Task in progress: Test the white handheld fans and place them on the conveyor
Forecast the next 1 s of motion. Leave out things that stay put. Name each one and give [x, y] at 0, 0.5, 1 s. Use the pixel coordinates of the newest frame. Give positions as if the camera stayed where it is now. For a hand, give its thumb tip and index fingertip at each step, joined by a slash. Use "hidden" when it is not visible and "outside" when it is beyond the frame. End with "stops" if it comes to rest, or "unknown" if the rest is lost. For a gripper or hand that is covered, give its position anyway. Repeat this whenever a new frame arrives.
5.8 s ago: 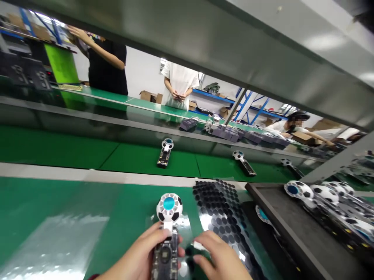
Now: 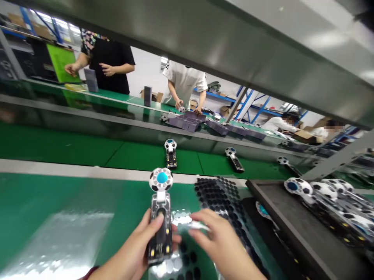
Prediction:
soccer-ball handheld fan: [161, 215] [157, 210] [167, 219]
white charging cable: [198, 226] [183, 229] [177, 221]
left hand: [166, 214]/[167, 213] [158, 206]/[161, 210] [160, 211]/[171, 207]
right hand: [196, 229]/[188, 217] [185, 241]/[184, 242] [179, 220]/[169, 224]

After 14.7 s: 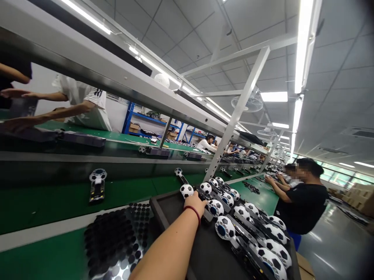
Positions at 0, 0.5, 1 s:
soccer-ball handheld fan: [195, 200] [46, 221] outside
left hand: [205, 198]/[201, 194] [66, 196]/[58, 206] outside

